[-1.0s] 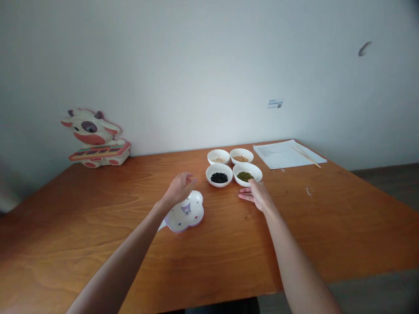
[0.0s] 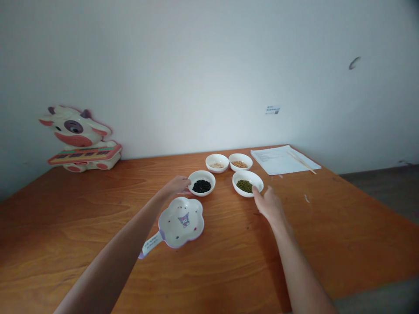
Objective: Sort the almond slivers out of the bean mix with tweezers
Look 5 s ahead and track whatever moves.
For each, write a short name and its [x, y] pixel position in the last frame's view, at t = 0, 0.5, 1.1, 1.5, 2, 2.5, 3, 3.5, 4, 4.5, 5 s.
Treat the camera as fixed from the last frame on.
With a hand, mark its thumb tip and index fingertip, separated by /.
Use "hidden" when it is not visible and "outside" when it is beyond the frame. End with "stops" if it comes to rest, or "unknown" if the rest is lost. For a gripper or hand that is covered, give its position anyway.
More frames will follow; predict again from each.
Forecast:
white and purple flower-shaped dish with handle: [181, 222] [181, 222] [181, 222] [183, 222] [186, 221] [186, 220] [185, 220] [181, 218] [169, 236] [174, 247] [176, 244]
white ceramic bowl: [247, 183] [248, 183] [226, 185] [208, 187] [201, 193] [196, 194] [210, 186] [237, 190] [236, 195] stops
white ceramic bowl: [201, 183] [179, 184] [161, 189] stops
left hand: [195, 178]/[195, 179] [172, 187]/[173, 189] [145, 200]/[143, 206] [159, 226]/[145, 236] [166, 231]/[150, 235] [166, 230]/[151, 237] [164, 230]/[154, 238] [162, 229]/[152, 232] [139, 268]/[130, 279] [148, 283]/[139, 295] [154, 275]/[143, 290]
right hand: [253, 187]/[263, 187] [254, 171]/[256, 175] unknown

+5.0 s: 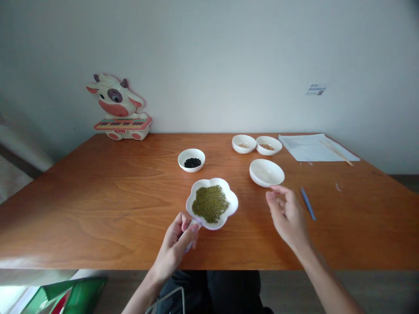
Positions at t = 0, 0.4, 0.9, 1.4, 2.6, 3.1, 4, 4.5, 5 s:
white ceramic bowl: [269, 145] [269, 145] [269, 145] [269, 145] [269, 145] [269, 145] [269, 145] [269, 144] [258, 148]
left hand: [197, 220]/[187, 230] [207, 222]/[196, 231] [208, 222]/[197, 232] [207, 221]/[196, 231] [182, 164]/[174, 166] [185, 162]/[186, 168] [187, 165]/[187, 163] [187, 164]/[188, 165] [187, 163]/[189, 167]
right hand: [268, 193]/[271, 186] [247, 207]/[245, 193] [244, 212]/[242, 195] [241, 215]/[239, 196] [234, 223]/[236, 197] [231, 220]/[231, 202] [279, 141]/[283, 145] [278, 143]/[277, 143] [264, 150]/[261, 149]

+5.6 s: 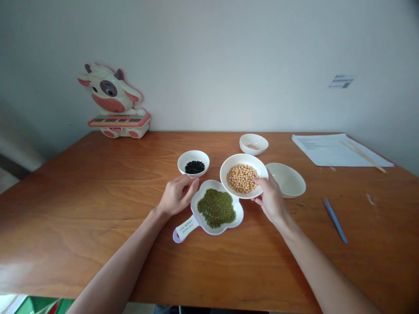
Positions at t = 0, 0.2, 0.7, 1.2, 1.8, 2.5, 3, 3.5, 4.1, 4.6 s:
white ceramic bowl: [244, 176] [241, 179] [233, 182] [229, 185] [226, 186] [228, 187] [232, 189] [226, 196] [272, 151] [237, 160]
left hand: [197, 182]/[190, 193] [202, 188]/[193, 201] [203, 189]/[193, 200] [202, 189]/[192, 200] [203, 189]/[192, 200] [202, 189]/[192, 200] [202, 189]/[192, 200] [202, 190]/[193, 200] [203, 189]/[192, 199] [199, 180]/[188, 193]
right hand: [252, 177]/[250, 172] [252, 177]/[248, 169] [245, 179]/[243, 163] [244, 183]/[241, 163] [241, 187]/[239, 165] [243, 189]/[242, 165] [247, 191]/[248, 171] [240, 198]/[233, 183] [277, 151]/[274, 149] [242, 162]/[243, 157]

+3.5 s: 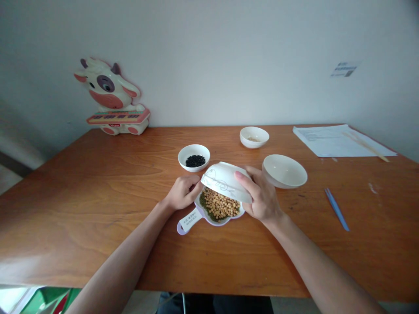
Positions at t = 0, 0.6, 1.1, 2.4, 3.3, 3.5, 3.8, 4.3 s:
white and purple flower-shaped dish with handle: [220, 201] [220, 201] [220, 201] [220, 201] [220, 201] [221, 199] [205, 208] [217, 210]
white ceramic bowl: [194, 158] [194, 158] [194, 158] [193, 154] [236, 156] [241, 154] stops
white ceramic bowl: [227, 181] [275, 135] [239, 148] [234, 157] stops
left hand: [203, 183]/[195, 193] [204, 182]/[194, 192] [200, 173]/[189, 187] [181, 164]/[189, 165] [187, 197]/[181, 215] [201, 210]/[201, 229] [186, 219]/[189, 242] [194, 235]/[192, 266]
right hand: [241, 189]/[234, 173] [278, 140]/[275, 139] [242, 154]/[244, 150] [236, 162]/[248, 149] [244, 155]/[240, 160] [248, 154]/[246, 158] [254, 152]/[251, 154] [251, 154]/[248, 156]

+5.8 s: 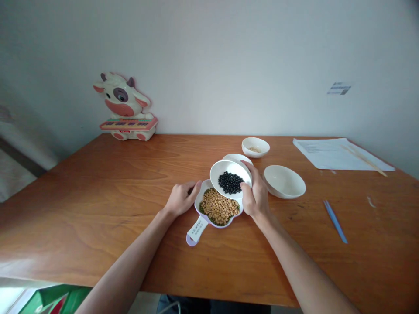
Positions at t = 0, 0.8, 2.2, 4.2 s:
white ceramic bowl: [230, 179] [226, 178] [177, 163] [168, 166]
white ceramic bowl: [238, 160] [238, 160] [237, 165] [203, 161]
left hand: [201, 184]/[192, 197] [200, 184]/[191, 197] [167, 168]/[169, 166] [191, 191]/[187, 208]
right hand: [243, 182]/[242, 162] [239, 186]/[241, 163] [243, 171]/[241, 169] [258, 151]/[259, 146]

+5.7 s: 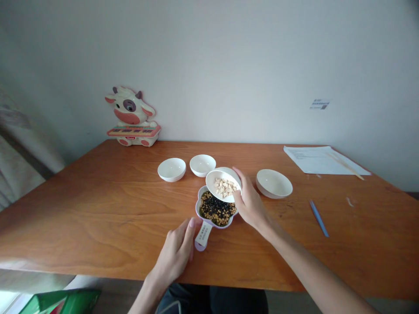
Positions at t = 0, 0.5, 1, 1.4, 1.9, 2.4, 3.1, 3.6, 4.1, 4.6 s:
white ceramic bowl: [172, 169] [172, 169] [172, 169] [172, 169] [172, 169] [172, 169] [172, 169] [172, 169] [176, 168] [169, 178]
white ceramic bowl: [203, 165] [203, 165] [203, 165] [203, 165] [203, 165] [203, 165] [203, 165] [203, 165] [204, 166] [200, 174]
white ceramic bowl: [224, 184] [222, 193] [235, 171] [234, 172] [235, 172] [235, 173] [235, 173] [235, 173] [235, 172] [230, 176]
left hand: [195, 222]/[202, 236] [195, 229]/[200, 234] [199, 232]/[199, 243] [190, 180]/[189, 173] [204, 199]/[216, 188] [204, 194]/[205, 186] [195, 177]/[197, 184] [191, 174]/[190, 166] [195, 177]/[194, 174] [195, 185]/[187, 186]
right hand: [237, 190]/[233, 168] [235, 201]/[229, 187] [238, 179]/[240, 174] [238, 175]/[241, 172] [241, 171]/[249, 169] [235, 183]/[244, 178] [225, 198]/[233, 209] [225, 192]/[228, 198] [234, 182]/[233, 183] [228, 188]/[227, 189]

